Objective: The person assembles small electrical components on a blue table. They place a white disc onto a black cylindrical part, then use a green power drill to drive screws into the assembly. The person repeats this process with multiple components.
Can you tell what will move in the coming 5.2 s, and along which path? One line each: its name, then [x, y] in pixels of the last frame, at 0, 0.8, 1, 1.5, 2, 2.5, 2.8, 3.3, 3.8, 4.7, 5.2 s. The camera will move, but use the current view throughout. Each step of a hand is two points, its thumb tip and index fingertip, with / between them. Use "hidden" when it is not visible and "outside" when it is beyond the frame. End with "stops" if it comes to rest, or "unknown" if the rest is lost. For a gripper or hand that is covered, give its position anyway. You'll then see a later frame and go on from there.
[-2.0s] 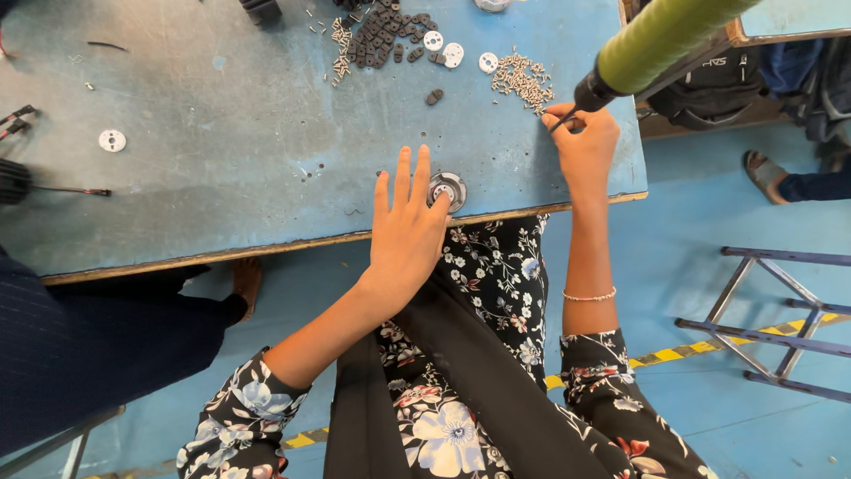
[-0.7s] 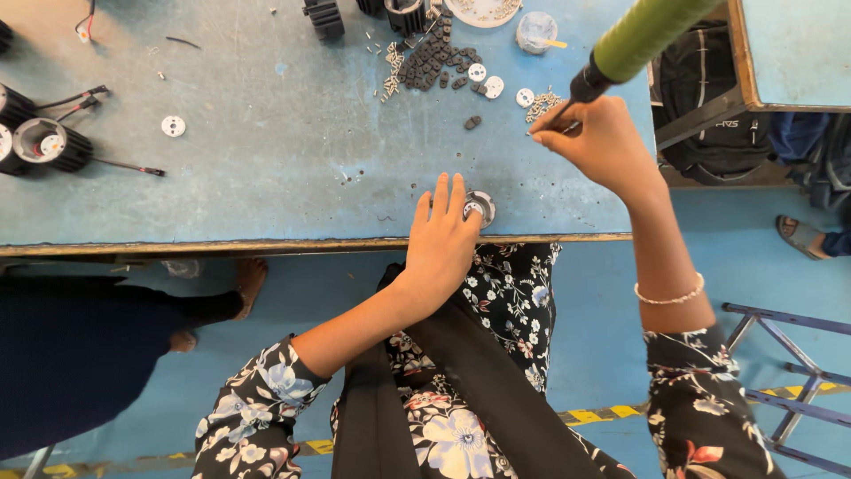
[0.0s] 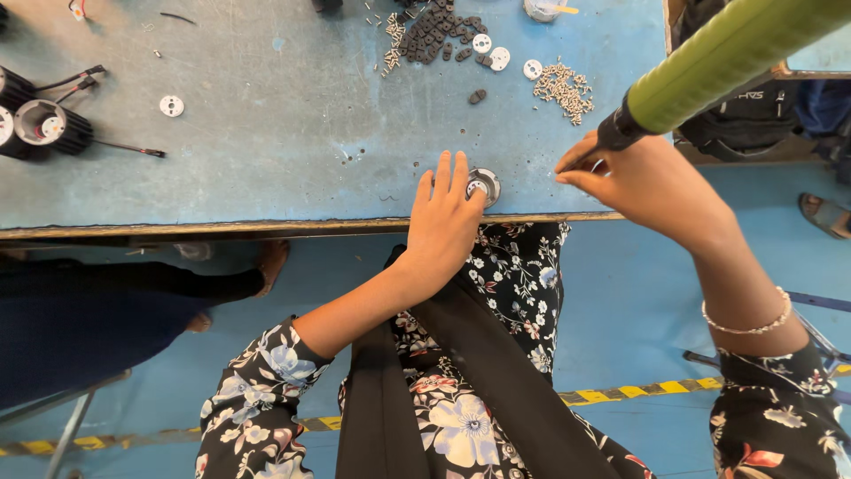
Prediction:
green power drill: [705, 67] [659, 40] [659, 54] [668, 81] [656, 75] [644, 69] [637, 72] [679, 78] [658, 85] [672, 87] [633, 37]
left hand: [464, 212]/[469, 194] [480, 213]/[479, 192] [479, 214]/[484, 190] [483, 217]/[481, 191] [486, 215]/[483, 192] [488, 213]/[481, 189] [485, 212]/[482, 189] [486, 209]/[481, 170] [491, 213]/[481, 159] [497, 213]/[491, 166] [498, 209]/[490, 167]
right hand: [560, 180]/[566, 167] [672, 76]/[684, 43] outside/[710, 10] [673, 103]/[639, 57] [624, 99]/[619, 72] [595, 103]/[594, 55] [608, 93]/[598, 55] [716, 77]/[648, 101] [703, 86]/[649, 67] [747, 99]/[714, 81] [505, 237]/[495, 192]

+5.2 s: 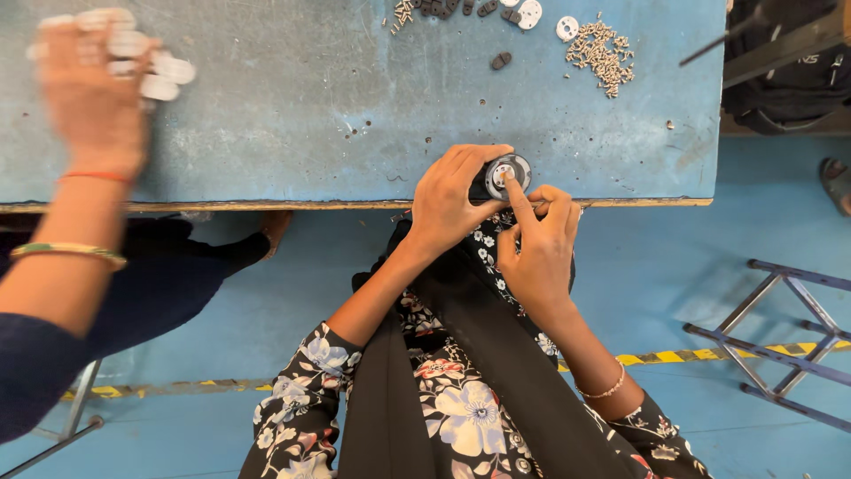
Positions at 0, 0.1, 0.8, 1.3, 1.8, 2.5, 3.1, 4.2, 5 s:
green power drill: [758, 24] [758, 24] [758, 24] [758, 24] [758, 24] [696, 125] [646, 104] [640, 115] [648, 106]
black cylindrical part with white disc: [504, 177] [504, 176] [504, 177] [492, 179] [488, 169] stops
left hand: [511, 197]/[505, 150] [510, 196]/[504, 149] [515, 201]/[505, 149] [506, 203]/[496, 152] [500, 195]/[487, 144] stops
right hand: [516, 227]/[509, 178] [516, 228]/[509, 179] [530, 218]/[515, 181] outside [575, 357]/[539, 306] [830, 130]/[684, 95] [788, 119]/[641, 63] [770, 152]/[638, 79] [804, 126]/[649, 69]

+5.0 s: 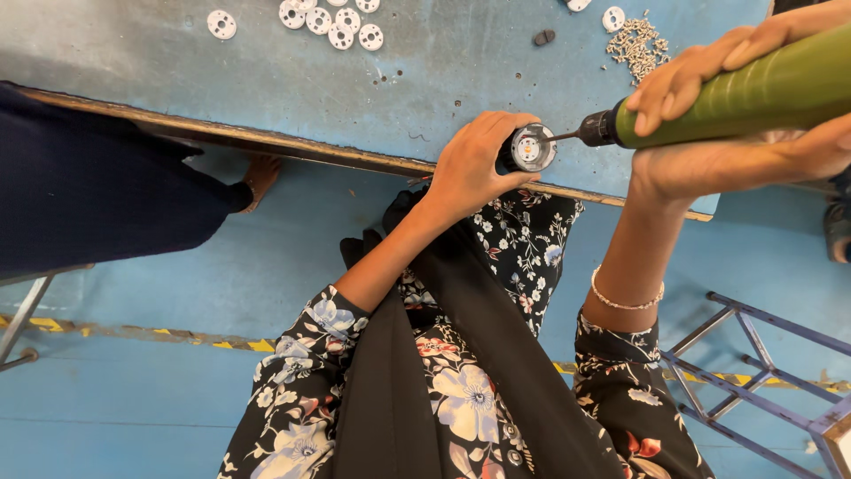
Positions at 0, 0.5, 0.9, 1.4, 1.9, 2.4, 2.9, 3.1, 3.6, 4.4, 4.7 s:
green power drill: [738, 96] [775, 94] [819, 62] [789, 82] [784, 88] [781, 99] [803, 88] [825, 86] [812, 134] [819, 103] [814, 117]
black cylindrical part with white disc: [529, 148] [531, 149] [540, 145] [538, 146] [540, 149] [539, 149] [541, 147] [541, 149] [540, 154] [548, 145] [538, 147]
left hand: [536, 179]/[532, 121] [547, 164]/[555, 132] [540, 114]/[537, 104] [533, 185]/[549, 83] [534, 185]/[547, 92] [535, 185]/[548, 94] [535, 182]/[545, 110] [532, 181]/[542, 134] [529, 187]/[530, 163] [529, 157]/[537, 152] [523, 171]/[543, 141]
right hand: outside/[728, 70] outside/[789, 56] outside/[793, 56] outside/[726, 68] outside/[711, 79] [841, 161]/[707, 83] outside/[746, 74] outside/[785, 84] outside/[814, 115] outside/[777, 95] outside/[779, 106]

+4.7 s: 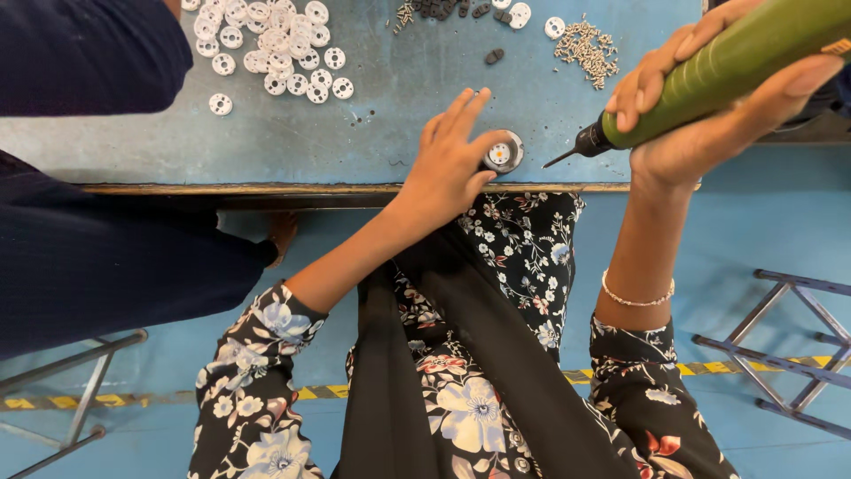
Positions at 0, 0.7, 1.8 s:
green power drill: [711, 73] [716, 76] [693, 70]
black cylindrical part with white disc: [500, 152] [496, 153] [499, 172]
left hand: [490, 177]/[500, 146] [490, 185]/[495, 157] [487, 194]/[496, 167]
right hand: [820, 101]/[694, 67] [837, 114]/[683, 65] [800, 106]/[645, 83]

